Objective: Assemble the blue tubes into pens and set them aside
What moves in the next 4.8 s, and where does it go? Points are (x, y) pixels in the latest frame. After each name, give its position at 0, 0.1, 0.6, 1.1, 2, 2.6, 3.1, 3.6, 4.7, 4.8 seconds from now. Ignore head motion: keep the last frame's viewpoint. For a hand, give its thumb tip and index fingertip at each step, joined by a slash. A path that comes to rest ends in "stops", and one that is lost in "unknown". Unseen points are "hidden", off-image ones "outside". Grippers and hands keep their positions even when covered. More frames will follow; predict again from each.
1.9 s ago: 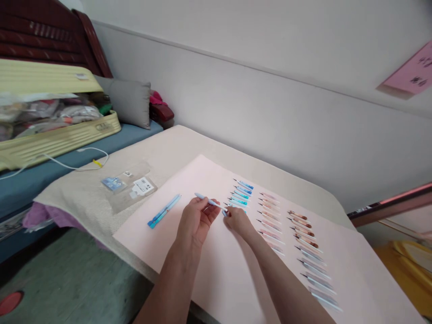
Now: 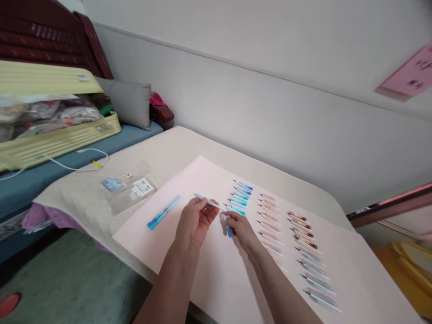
light blue pen front barrel: (205, 200) (207, 201) (234, 215) (249, 225) (271, 235) (259, 232) (257, 231) stops
blue pen rear tube: (227, 226) (234, 231) (263, 261) (264, 258) (279, 264) (274, 263) hidden hidden hidden hidden
left hand: (207, 198)/(206, 200) (209, 199)/(208, 201) (240, 215)/(234, 216) (255, 226)/(249, 225) (280, 243)/(277, 241) (270, 240)/(272, 241) (260, 230)/(255, 241) (261, 232)/(258, 240) stops
right hand: (225, 221)/(221, 215) (232, 225)/(227, 217) (261, 252)/(253, 241) (263, 253)/(255, 243) (274, 247)/(271, 255) (272, 248)/(264, 253) (271, 248)/(266, 255) (266, 246)/(261, 254) stops

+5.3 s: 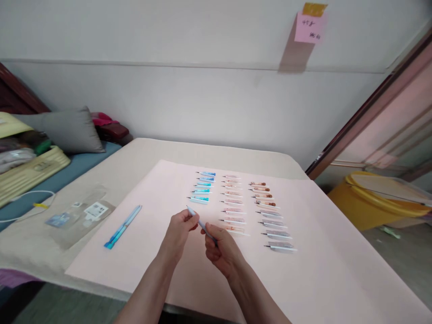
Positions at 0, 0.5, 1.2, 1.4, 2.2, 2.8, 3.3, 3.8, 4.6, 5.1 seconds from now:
light blue pen front barrel: (194, 215) (196, 215) (194, 214) (195, 214) (196, 216) (196, 215) (194, 216) (196, 216) (191, 214) (181, 210)
blue pen rear tube: (211, 236) (210, 236) (209, 235) (210, 235) (210, 236) (210, 237) (211, 237) (211, 237) (210, 235) (197, 226)
left hand: (200, 215)/(200, 221) (200, 216)/(202, 220) (199, 214)/(199, 222) (200, 214)/(202, 220) (202, 219)/(207, 222) (202, 218)/(206, 220) (198, 213)/(196, 224) (200, 216)/(203, 221) (198, 212)/(198, 216) (185, 206)/(187, 210)
right hand: (208, 222)/(204, 231) (208, 222)/(204, 231) (207, 222)/(204, 232) (208, 221)/(205, 231) (211, 220)/(204, 232) (207, 224)/(205, 232) (204, 227)/(204, 233) (210, 221)/(205, 229) (217, 217)/(209, 224) (204, 236)/(204, 231)

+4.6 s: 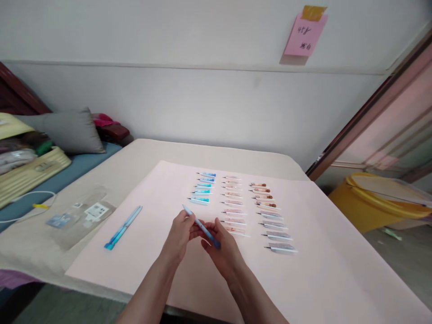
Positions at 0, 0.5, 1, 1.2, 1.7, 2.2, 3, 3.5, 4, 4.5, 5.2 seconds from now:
light blue pen front barrel: (191, 215) (182, 210) (183, 206) (183, 206) (171, 207) (137, 213) (134, 221) stops
blue pen rear tube: (210, 236) (197, 227) (196, 230) (196, 230) (169, 234) (150, 237) (120, 242) stops
left hand: (198, 213)/(198, 217) (186, 207)/(187, 210) (190, 211)/(190, 210) (190, 212)/(190, 212) (173, 214)/(171, 214) (136, 221)/(135, 221) (160, 215)/(159, 217) (175, 213)/(174, 218) (171, 208)/(171, 214) (165, 196)/(167, 200) (161, 194)/(164, 198)
right hand: (217, 218)/(209, 225) (204, 237)/(205, 232) (203, 240)/(202, 233) (203, 240)/(201, 233) (202, 238)/(201, 234) (204, 235)/(203, 233) (204, 234)/(203, 233) (202, 234)/(202, 233) (206, 234)/(202, 230) (204, 221)/(201, 216) (200, 206)/(200, 205)

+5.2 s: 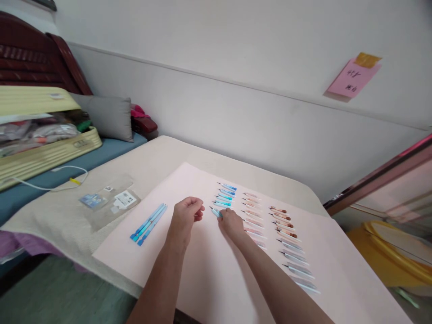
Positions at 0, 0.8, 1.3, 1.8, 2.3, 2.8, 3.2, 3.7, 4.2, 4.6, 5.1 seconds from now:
pale turquoise pen front barrel: (217, 212) (223, 245) (222, 245) (221, 240) (220, 230) (209, 218) (210, 218) (226, 231) (227, 233) (221, 228) (212, 219)
turquoise pen rear tube: (221, 211) (227, 248) (233, 247) (240, 246) (254, 253) (261, 251) stops
thin white pen refill: (215, 212) (220, 243) (220, 244) (223, 243) (230, 251) (225, 245) (225, 245) (227, 247) (229, 248) (231, 250) (220, 245)
left hand: (204, 200)/(203, 203) (213, 209)/(213, 214) (219, 220)/(218, 227) (221, 222)/(217, 224) (227, 225)/(224, 227) (216, 215)/(211, 218) (215, 214)/(210, 217) (229, 226)/(223, 219) (230, 229)/(224, 223) (225, 225)/(221, 222) (215, 217)/(211, 213)
right hand: (222, 217)/(222, 216) (230, 258)/(228, 255) (231, 258)/(228, 257) (230, 251)/(229, 252) (240, 244)/(236, 248) (224, 265)/(223, 269) (215, 273)/(211, 274) (240, 247)/(240, 246) (239, 246)/(240, 247) (244, 243)/(242, 251) (238, 258)/(230, 255)

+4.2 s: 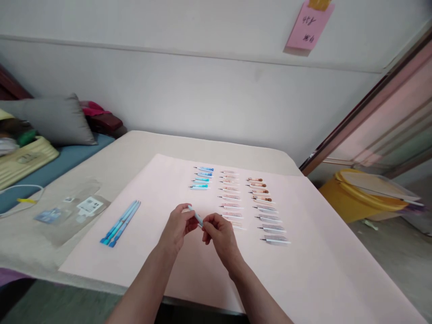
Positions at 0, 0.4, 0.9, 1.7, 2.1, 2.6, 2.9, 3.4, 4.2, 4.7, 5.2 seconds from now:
pale turquoise pen front barrel: (196, 214) (190, 211) (179, 205) (174, 205) (178, 204) (195, 212) (194, 211) (196, 211) (174, 203) stops
thin white pen refill: (203, 227) (204, 228) (199, 226) (188, 221) (191, 219) (202, 222) (202, 222) (204, 222) (188, 211) stops
left hand: (196, 210)/(194, 206) (191, 208)/(189, 205) (180, 203)/(178, 200) (173, 202)/(172, 198) (180, 201)/(176, 194) (195, 209)/(192, 198) (193, 208)/(189, 198) (198, 208)/(199, 213) (176, 202)/(174, 204) (175, 200)/(172, 203) (179, 199)/(175, 202)
right hand: (205, 224)/(206, 224) (212, 220)/(211, 227) (213, 234)/(207, 233) (202, 232)/(198, 236) (203, 231)/(199, 234) (205, 226)/(203, 229) (204, 226)/(203, 229) (206, 224)/(209, 226) (216, 229)/(211, 228) (206, 225)/(204, 227) (207, 226)/(205, 230)

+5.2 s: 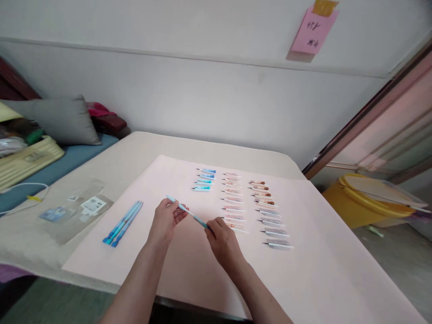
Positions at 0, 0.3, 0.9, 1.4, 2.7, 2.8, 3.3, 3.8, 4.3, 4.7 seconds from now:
pale turquoise pen front barrel: (177, 202) (169, 202) (154, 197) (152, 195) stops
turquoise pen rear tube: (202, 223) (203, 222) (201, 210) (197, 196) (202, 204) (202, 204) (202, 204) (197, 199) (199, 204) (198, 204)
thin white pen refill: (190, 213) (182, 206) (169, 200) (166, 197) stops
left hand: (181, 200)/(178, 203) (170, 200)/(167, 201) (155, 197)/(153, 197) (152, 194)/(150, 194) stops
right hand: (209, 228)/(207, 232) (210, 228)/(208, 231) (207, 214)/(207, 216) (201, 199)/(200, 196) (200, 193)/(196, 195) (199, 194)/(196, 195) (197, 197)/(195, 199) (202, 202)/(199, 195) (201, 206)/(196, 196) (199, 205)/(195, 197)

